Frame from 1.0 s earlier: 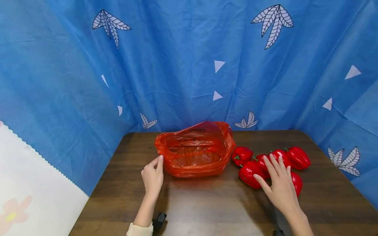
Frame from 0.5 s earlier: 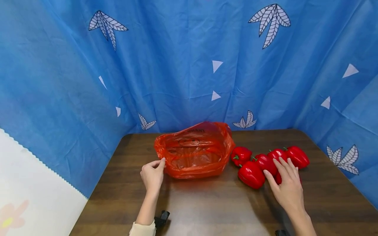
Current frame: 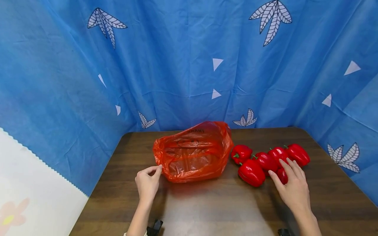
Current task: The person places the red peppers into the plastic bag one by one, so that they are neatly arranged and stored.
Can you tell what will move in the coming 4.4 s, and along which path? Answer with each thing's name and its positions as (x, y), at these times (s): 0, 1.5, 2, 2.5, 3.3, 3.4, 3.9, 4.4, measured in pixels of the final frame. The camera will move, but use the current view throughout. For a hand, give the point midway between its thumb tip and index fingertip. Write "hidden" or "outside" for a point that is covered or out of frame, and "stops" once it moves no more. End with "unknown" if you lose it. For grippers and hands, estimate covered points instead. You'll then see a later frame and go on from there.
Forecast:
red plastic bag: (194, 154) (194, 163) stops
red bell pepper: (286, 178) (287, 182) (293, 170) (238, 133) (183, 153) (181, 155) (176, 160) (176, 160)
left hand: (159, 168) (158, 178) (159, 177) (159, 177) (161, 178) stops
right hand: (278, 168) (291, 180) (298, 169) (242, 133) (182, 152) (180, 154) (175, 159) (177, 159)

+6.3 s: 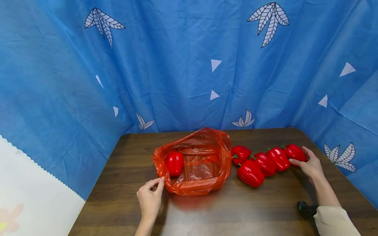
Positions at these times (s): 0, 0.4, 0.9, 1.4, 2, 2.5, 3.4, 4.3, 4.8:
red bell pepper: (295, 155) (294, 155) (292, 155) (293, 155) (294, 146) (250, 130) (195, 151) (191, 160) (192, 161)
right hand: (302, 153) (303, 156) (301, 153) (300, 154) (302, 144) (259, 128) (197, 151) (193, 160) (194, 158)

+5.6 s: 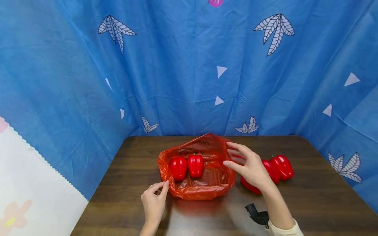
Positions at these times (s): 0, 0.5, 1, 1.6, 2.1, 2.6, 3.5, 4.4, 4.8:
red bell pepper: (282, 167) (282, 167) (282, 167) (281, 167) (286, 160) (258, 136) (207, 152) (211, 160) (211, 161)
right hand: (227, 152) (287, 146) (286, 162) (286, 164) (294, 156) (267, 133) (208, 150) (212, 159) (212, 160)

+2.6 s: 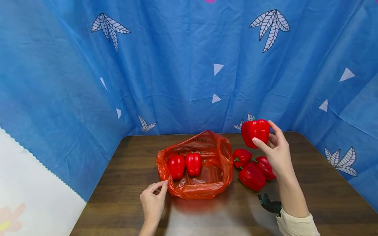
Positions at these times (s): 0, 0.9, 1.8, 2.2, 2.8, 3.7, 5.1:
red bell pepper: (255, 133) (204, 150) (209, 157) (209, 159) (210, 162) stops
right hand: (264, 130) (205, 148) (210, 156) (210, 158) (211, 151) (269, 156) (266, 165)

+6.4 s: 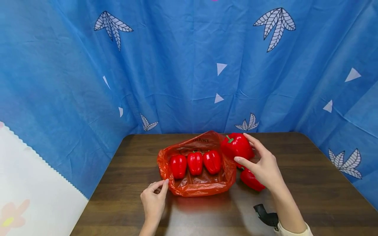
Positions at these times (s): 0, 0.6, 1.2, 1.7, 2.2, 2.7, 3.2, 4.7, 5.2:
red bell pepper: (237, 148) (194, 169) (185, 180) stops
right hand: (240, 146) (191, 168) (182, 180) (180, 183) (186, 177) (210, 163) (245, 153) (257, 175) (258, 174)

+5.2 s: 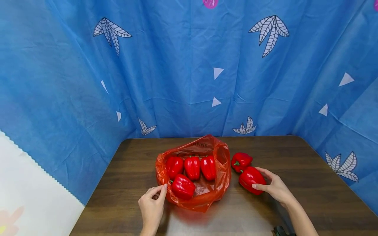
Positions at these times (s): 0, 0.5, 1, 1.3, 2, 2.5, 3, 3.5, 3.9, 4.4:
red bell pepper: (252, 180) (253, 164) (204, 155) (198, 167) (203, 178) (202, 181) (201, 183) stops
right hand: (255, 178) (256, 161) (207, 153) (198, 165) (202, 179) (202, 181) (201, 183) (207, 174) (240, 151) (246, 157)

